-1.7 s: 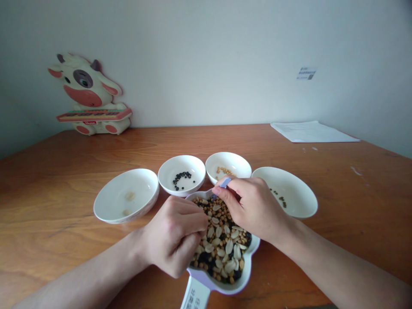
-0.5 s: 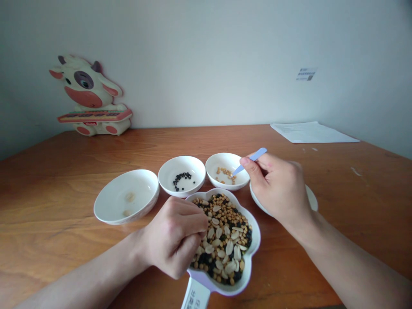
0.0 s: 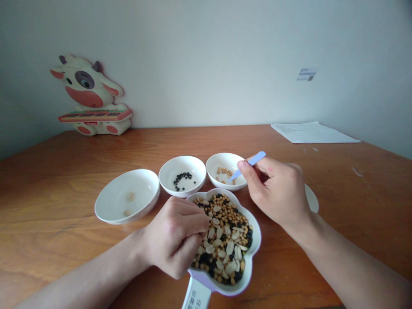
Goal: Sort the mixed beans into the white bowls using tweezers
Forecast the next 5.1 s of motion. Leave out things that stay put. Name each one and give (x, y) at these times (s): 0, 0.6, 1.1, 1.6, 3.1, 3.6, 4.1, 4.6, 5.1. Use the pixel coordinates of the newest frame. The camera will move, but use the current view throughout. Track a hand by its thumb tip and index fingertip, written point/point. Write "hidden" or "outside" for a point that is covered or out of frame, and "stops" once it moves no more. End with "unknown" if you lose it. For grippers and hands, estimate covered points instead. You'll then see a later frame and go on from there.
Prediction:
lavender plastic tweezers: (246, 167) (229, 191) (230, 191) (229, 190) (245, 175) (230, 199) (229, 197) (231, 193) (233, 192)
right hand: (241, 165)/(256, 185) (225, 191)/(232, 203) (225, 192)/(241, 204) (225, 189)/(242, 203) (238, 173)/(251, 192) (224, 200)/(243, 211) (223, 196)/(246, 207) (226, 193)/(245, 205) (226, 192)/(244, 205)

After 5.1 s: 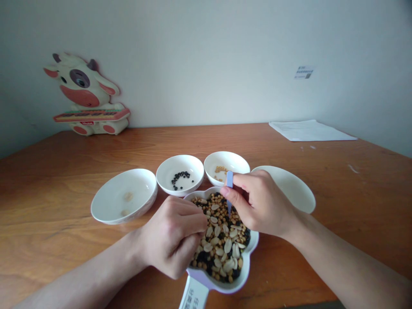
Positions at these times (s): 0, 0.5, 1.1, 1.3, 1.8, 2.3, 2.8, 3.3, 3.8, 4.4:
lavender plastic tweezers: (230, 191) (228, 192) (230, 188) (235, 180) (235, 174) (243, 166) (245, 162) (232, 185) (227, 191) (228, 193)
right hand: (224, 190)/(241, 203) (223, 192)/(241, 204) (224, 186)/(241, 201) (229, 176)/(241, 192) (228, 171)/(237, 187) (238, 162)/(255, 183) (240, 159)/(254, 179) (226, 186)/(234, 200) (223, 191)/(240, 203) (223, 192)/(242, 204)

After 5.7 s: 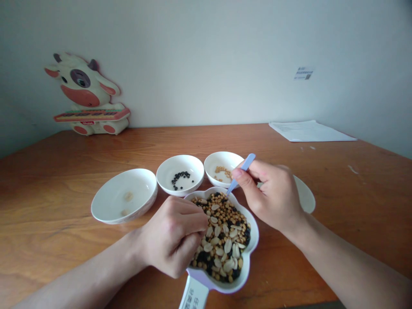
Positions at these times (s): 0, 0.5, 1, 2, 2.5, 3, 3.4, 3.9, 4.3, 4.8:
lavender plastic tweezers: (240, 174) (243, 164) (231, 188) (223, 194) (224, 194) (224, 198) (224, 194) (225, 194) (226, 193) (255, 157)
right hand: (235, 170)/(249, 189) (238, 160)/(256, 181) (224, 187)/(239, 203) (218, 193)/(239, 205) (218, 193)/(241, 204) (218, 197)/(239, 208) (219, 191)/(237, 204) (220, 195)/(238, 206) (221, 190)/(242, 202) (251, 154)/(253, 172)

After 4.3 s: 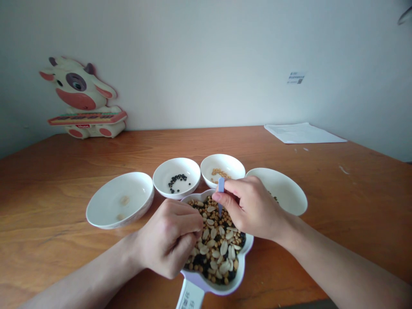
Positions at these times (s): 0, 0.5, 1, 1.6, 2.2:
lavender plastic tweezers: (221, 195) (249, 160) (241, 163) (218, 201) (218, 201)
right hand: (216, 192)/(236, 204) (244, 157)/(247, 174) (237, 161)/(244, 177) (213, 202)/(231, 213) (212, 200)/(232, 213)

